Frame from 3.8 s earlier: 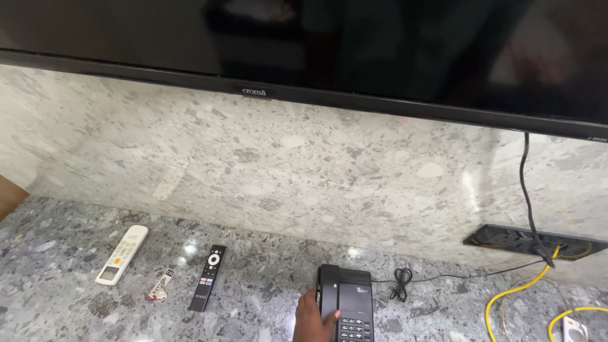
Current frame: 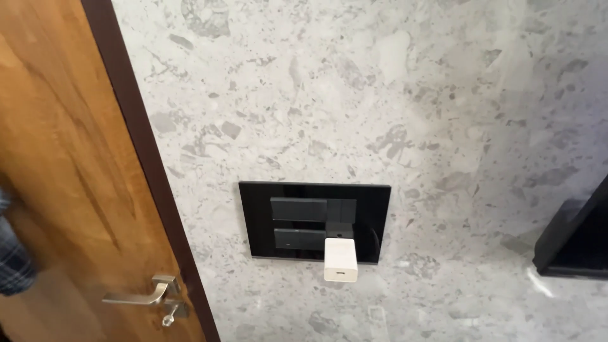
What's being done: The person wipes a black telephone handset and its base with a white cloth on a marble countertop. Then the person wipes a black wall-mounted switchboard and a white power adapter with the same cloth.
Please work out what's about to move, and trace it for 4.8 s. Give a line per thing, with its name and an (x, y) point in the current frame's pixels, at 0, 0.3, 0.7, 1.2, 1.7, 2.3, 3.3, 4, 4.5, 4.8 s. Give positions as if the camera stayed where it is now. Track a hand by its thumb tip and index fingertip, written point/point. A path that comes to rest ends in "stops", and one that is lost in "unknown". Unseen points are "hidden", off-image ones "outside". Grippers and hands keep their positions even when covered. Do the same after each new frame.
white cloth: hidden outside (195, 328) outside outside (131, 341) (124, 306) (108, 291) (36, 307) outside

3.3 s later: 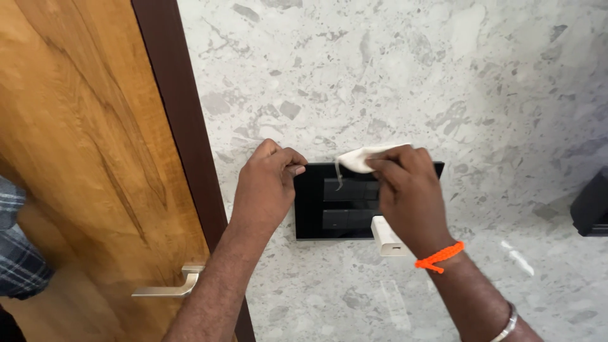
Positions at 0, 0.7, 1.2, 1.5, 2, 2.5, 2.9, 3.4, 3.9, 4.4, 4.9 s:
white cloth: (366, 158) (355, 142) (314, 138) (293, 135) (387, 134) (312, 132) (292, 132) (398, 133) (404, 155) (383, 215) (404, 165)
left hand: (296, 168)/(302, 167) (276, 152)/(278, 151) (270, 146)/(275, 145) (260, 144)/(274, 138) (268, 136)/(273, 136) (269, 137)/(274, 137) (258, 139)/(274, 133) (268, 138)/(270, 137) stops
right hand: (379, 174)/(368, 164) (373, 156)/(359, 147) (336, 152)/(322, 142) (316, 149)/(300, 138) (405, 150)/(392, 139) (335, 146)/(322, 136) (314, 147)/(297, 135) (414, 149)/(400, 134) (411, 164)/(411, 153) (390, 220)/(388, 211) (412, 174)/(412, 161)

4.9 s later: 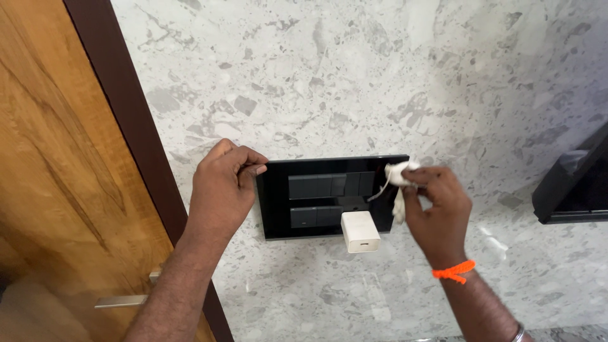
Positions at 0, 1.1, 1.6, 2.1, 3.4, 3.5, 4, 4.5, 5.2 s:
white cloth: (399, 178) (385, 222) (406, 159) (385, 220) (382, 208) (386, 218) (389, 189) (388, 179) (393, 172)
right hand: (409, 186)/(406, 173) (394, 228)/(392, 218) (410, 167)/(408, 155) (393, 231)/(391, 220) (386, 226)/(384, 217) (384, 239)/(383, 231) (395, 202)/(392, 195) (395, 193)/(393, 185) (399, 188)/(395, 178)

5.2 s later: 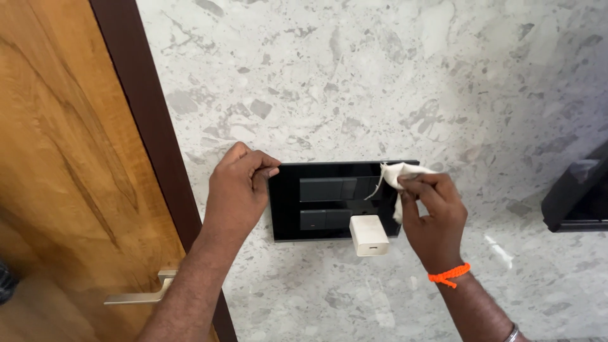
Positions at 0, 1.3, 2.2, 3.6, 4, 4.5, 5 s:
white cloth: (400, 176) (398, 170) (279, 155) (302, 223) (303, 228) (302, 170) (305, 239)
left hand: (270, 168)/(276, 167) (270, 170)/(276, 169) (263, 178)/(278, 157) (283, 231)/(295, 221) (283, 238)/(294, 226) (280, 181)/(294, 169) (287, 250)/(297, 238)
right hand: (406, 192)/(402, 182) (413, 188)/(400, 175) (289, 187)/(279, 176) (340, 170)/(338, 166) stops

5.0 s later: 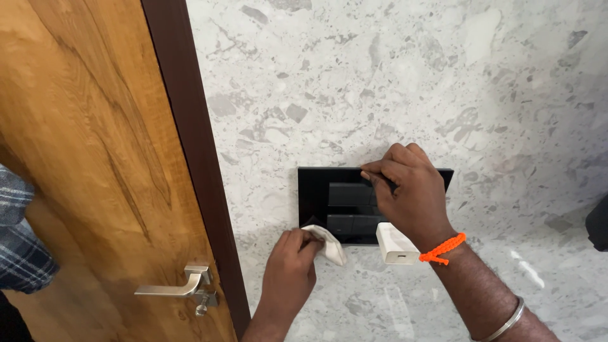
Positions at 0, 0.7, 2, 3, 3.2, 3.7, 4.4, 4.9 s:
white cloth: (328, 243) (327, 176) (327, 178) (321, 224) (318, 224) (343, 239) (331, 244) (376, 259)
left hand: (309, 252)/(320, 241) (306, 185)/(321, 175) (308, 186)/(318, 177) (312, 247)/(321, 229) (307, 251)/(318, 233) (312, 212)/(304, 197) (309, 215)/(302, 217) (308, 212)/(300, 216)
right hand: (370, 175)/(366, 171) (368, 176)/(365, 171) (369, 175)/(366, 171) (332, 250)/(328, 232) (324, 251)/(322, 230) (348, 254)/(349, 246) (330, 259)/(330, 246) (389, 269)/(394, 257)

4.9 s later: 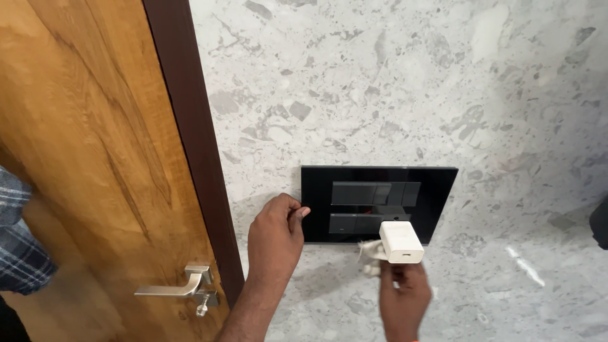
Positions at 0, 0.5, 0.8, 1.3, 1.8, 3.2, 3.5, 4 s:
white cloth: (371, 255) (442, 239) (399, 227) (390, 242) (418, 278) (385, 303) (408, 295) (419, 307)
white power adapter: (401, 242) (401, 242) (390, 246) (395, 262) (390, 290) (397, 282) (399, 295) (403, 296)
left hand: (305, 209)/(297, 214) (356, 234)/(359, 253) (377, 245)/(390, 252) (389, 246)/(402, 249) (384, 278)/(388, 267) (372, 281)/(393, 266) (380, 285)/(400, 269) (380, 289)/(401, 275)
right hand: (384, 264)/(388, 252) (455, 250)/(458, 239) (419, 241)/(419, 223) (411, 256)/(406, 237) (427, 296)/(425, 283) (394, 318)/(387, 301) (419, 315)/(417, 299) (421, 327)/(418, 314)

